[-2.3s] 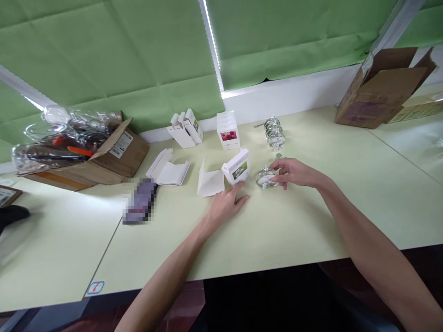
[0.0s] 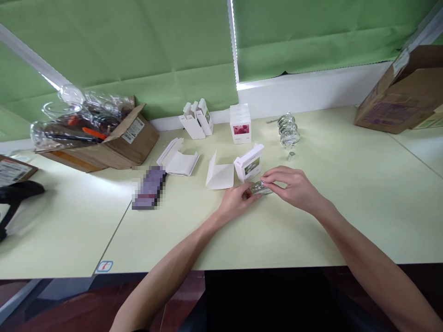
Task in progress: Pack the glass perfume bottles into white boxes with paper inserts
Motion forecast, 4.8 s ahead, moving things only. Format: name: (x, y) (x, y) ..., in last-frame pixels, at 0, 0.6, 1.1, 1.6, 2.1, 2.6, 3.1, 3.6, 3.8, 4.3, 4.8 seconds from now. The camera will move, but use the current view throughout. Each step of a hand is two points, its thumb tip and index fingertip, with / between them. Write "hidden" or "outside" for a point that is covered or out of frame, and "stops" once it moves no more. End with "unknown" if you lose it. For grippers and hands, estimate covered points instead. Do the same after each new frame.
clear glass perfume bottle: (260, 188) (260, 188) (260, 188) (264, 188) (259, 189) (260, 186) (283, 169) stops
white folded paper insert: (219, 174) (219, 174) (219, 174) (219, 174) (219, 174) (219, 174) (219, 174) (223, 172) (224, 172) (229, 172) (228, 173)
small clear bottle cap: (291, 155) (291, 155) (291, 155) (291, 156) (264, 182) (265, 179) (288, 159) (292, 156) stops
left hand: (259, 195)/(257, 190) (260, 195)/(257, 190) (258, 194)/(256, 190) (259, 195)/(256, 194) (260, 196)/(257, 192) (260, 195)/(256, 195) (238, 184)/(237, 183) (216, 168)/(213, 172) (221, 174)/(216, 172) (232, 180)/(223, 175) (231, 189)/(222, 176)
right hand: (265, 182)/(260, 188) (265, 183)/(263, 189) (267, 180)/(262, 178) (290, 159)/(285, 154) (264, 184)/(262, 183) (262, 193)/(261, 176) (282, 170)/(292, 174) (298, 155)/(302, 168) (255, 193)/(252, 189) (236, 202)/(231, 184) (236, 199)/(231, 186)

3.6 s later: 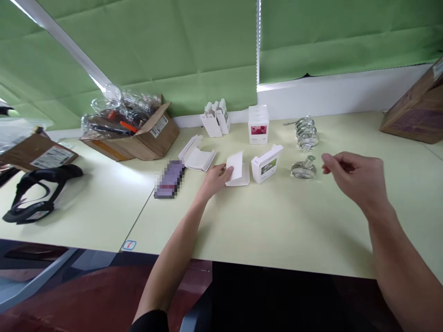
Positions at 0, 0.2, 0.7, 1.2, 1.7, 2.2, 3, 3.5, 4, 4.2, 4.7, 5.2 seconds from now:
white perfume box with green picture: (266, 165) (266, 165) (266, 165) (266, 165) (266, 165) (266, 165) (271, 167) (280, 189) (279, 189) (279, 189) (277, 190) (273, 188)
white folded paper insert: (237, 171) (237, 171) (242, 171) (242, 171) (230, 160) (258, 207) (345, 140) (297, 169) (301, 173) (298, 177) (295, 181) (290, 179)
left hand: (231, 166)/(228, 169) (236, 171)/(230, 170) (246, 178)/(237, 174) (245, 187)/(236, 174) (228, 173)/(225, 159) (228, 210)/(260, 199) (269, 174)/(268, 162) (262, 190)/(266, 189) (261, 187)/(264, 176) (263, 187)/(264, 177) (264, 187)/(265, 180) (265, 186)/(267, 172)
right hand: (318, 158)/(320, 172) (270, 193)/(266, 188) (250, 200)/(246, 182) (250, 196)/(245, 184) (252, 200)/(246, 190) (258, 219)/(254, 190) (321, 159)/(325, 150) (300, 184)/(298, 170) (302, 189)/(298, 175) (299, 189)/(293, 176) (295, 190)/(288, 178) (287, 187)/(285, 178)

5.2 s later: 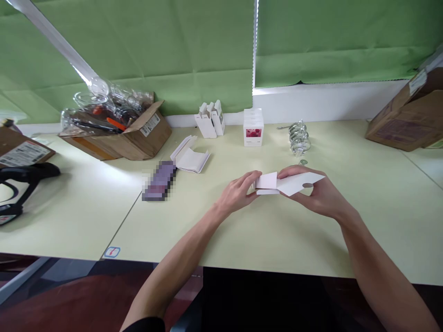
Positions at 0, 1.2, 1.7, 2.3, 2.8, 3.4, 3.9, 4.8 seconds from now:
clear glass perfume bottle: (299, 172) (299, 172) (299, 172) (299, 172) (299, 172) (297, 173) (264, 163) (260, 172)
white perfume box with green picture: (268, 191) (268, 182) (266, 181) (269, 185) (265, 175) (265, 175) (266, 178) (262, 177)
white folded paper insert: (284, 183) (279, 172) (267, 177) hidden hidden hidden hidden hidden
small clear bottle cap: (303, 162) (303, 162) (303, 162) (303, 162) (303, 162) (305, 164) (286, 147) (266, 167)
left hand: (259, 189)/(262, 175) (259, 186)/(257, 163) (261, 188)/(261, 167) (255, 185)/(262, 179) (257, 184)/(250, 170) (259, 183)/(252, 171) stops
right hand: (282, 190)/(280, 182) (278, 171)/(274, 166) (271, 170)/(272, 176) (266, 185)/(266, 178) (308, 164)/(311, 159) (297, 173)/(305, 175) (275, 165)/(280, 162) (266, 175)/(267, 177)

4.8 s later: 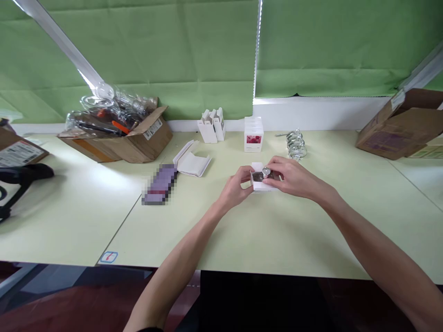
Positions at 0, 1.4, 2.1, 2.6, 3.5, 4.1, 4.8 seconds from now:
left hand: (257, 186)/(254, 175) (258, 185)/(260, 180) (258, 183)/(257, 174) (256, 179)/(257, 170) (256, 176)/(256, 172) (257, 172)/(258, 175) (253, 171)/(255, 175)
right hand: (266, 179)/(267, 181) (278, 176)/(274, 165) (275, 175)/(269, 165) (274, 167)/(269, 172) (273, 170)/(269, 171) (272, 169)/(269, 174) (268, 167)/(268, 170)

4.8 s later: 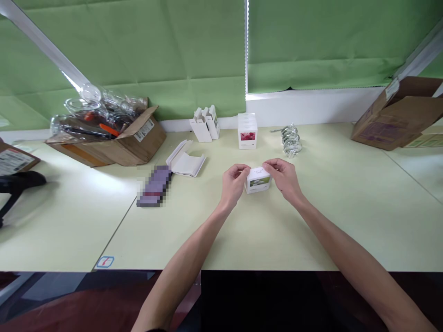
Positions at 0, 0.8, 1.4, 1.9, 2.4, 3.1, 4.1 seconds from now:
white perfume box with green picture: (258, 180) (258, 175) (263, 166) (264, 163) (267, 138) (262, 123) (263, 122)
left hand: (248, 168)/(250, 172) (252, 185)/(248, 174) (246, 178)/(246, 169) (247, 179)/(248, 175) (248, 183)/(249, 177) stops
right hand: (263, 164)/(263, 167) (263, 181)/(262, 173) (266, 173)/(266, 167) (268, 161)/(267, 152) (272, 137)/(272, 133) (272, 120)/(267, 121) (261, 124)/(259, 123)

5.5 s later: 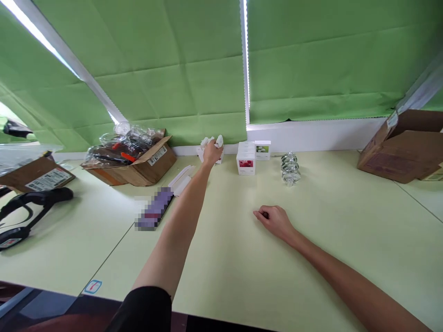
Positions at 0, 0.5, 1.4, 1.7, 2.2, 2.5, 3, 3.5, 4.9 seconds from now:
white perfume box with green picture: (219, 149) (225, 152) (261, 190) (259, 191) (255, 194) (253, 195) (249, 190) stops
white folded paper insert: (181, 181) (181, 181) (181, 181) (181, 181) (187, 184) (187, 181) (184, 178) (235, 205) (258, 204)
left hand: (222, 148)/(219, 142) (220, 149)/(222, 150) (276, 208)/(275, 197) (214, 183)/(216, 183) (180, 182)/(183, 179) (180, 182)/(186, 182) (172, 173)/(177, 173) (212, 198)/(213, 191) (256, 221)/(244, 201)
right hand: (255, 211)/(263, 221) (256, 211)/(262, 221) (263, 201)/(267, 198) (262, 201)/(265, 197) (262, 206)/(268, 192) (263, 207)/(269, 189) (274, 197)/(282, 181) (256, 233)/(252, 214) (255, 221)/(256, 215)

